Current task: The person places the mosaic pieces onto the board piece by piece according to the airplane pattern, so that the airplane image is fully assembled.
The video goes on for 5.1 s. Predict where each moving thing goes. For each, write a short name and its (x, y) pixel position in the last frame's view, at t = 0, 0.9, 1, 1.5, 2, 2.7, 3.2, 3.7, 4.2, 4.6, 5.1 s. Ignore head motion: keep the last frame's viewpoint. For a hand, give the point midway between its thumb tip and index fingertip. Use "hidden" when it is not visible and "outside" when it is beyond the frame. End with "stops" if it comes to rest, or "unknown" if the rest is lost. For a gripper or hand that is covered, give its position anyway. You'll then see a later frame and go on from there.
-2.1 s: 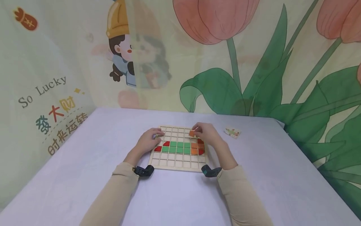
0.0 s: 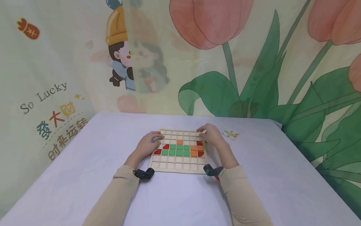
red quarter-circle tile: (208, 139) (209, 137) (209, 137) (196, 131) (182, 133) (180, 137) stops
right hand: (197, 135) (206, 141) (206, 140) (194, 131) (180, 134) (179, 135) (179, 137) (181, 139) (181, 139) (182, 139) (195, 136)

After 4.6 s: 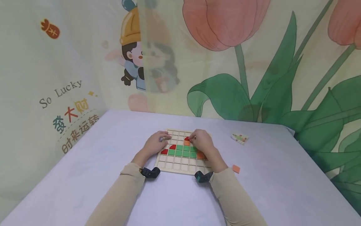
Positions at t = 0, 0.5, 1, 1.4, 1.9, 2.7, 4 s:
orange square tile: (236, 169) (236, 169) (236, 168) (232, 163) (224, 155) (215, 145) (184, 159)
right hand: (189, 140) (203, 138) (235, 167) (231, 165) (224, 157) (214, 146) (184, 161)

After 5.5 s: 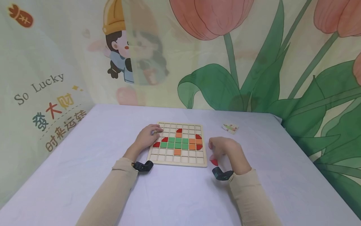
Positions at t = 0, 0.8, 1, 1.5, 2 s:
red quarter-circle tile: (214, 161) (209, 144) (205, 140) (179, 152) hidden
right hand: (210, 156) (206, 151) (203, 145) (178, 153) unknown

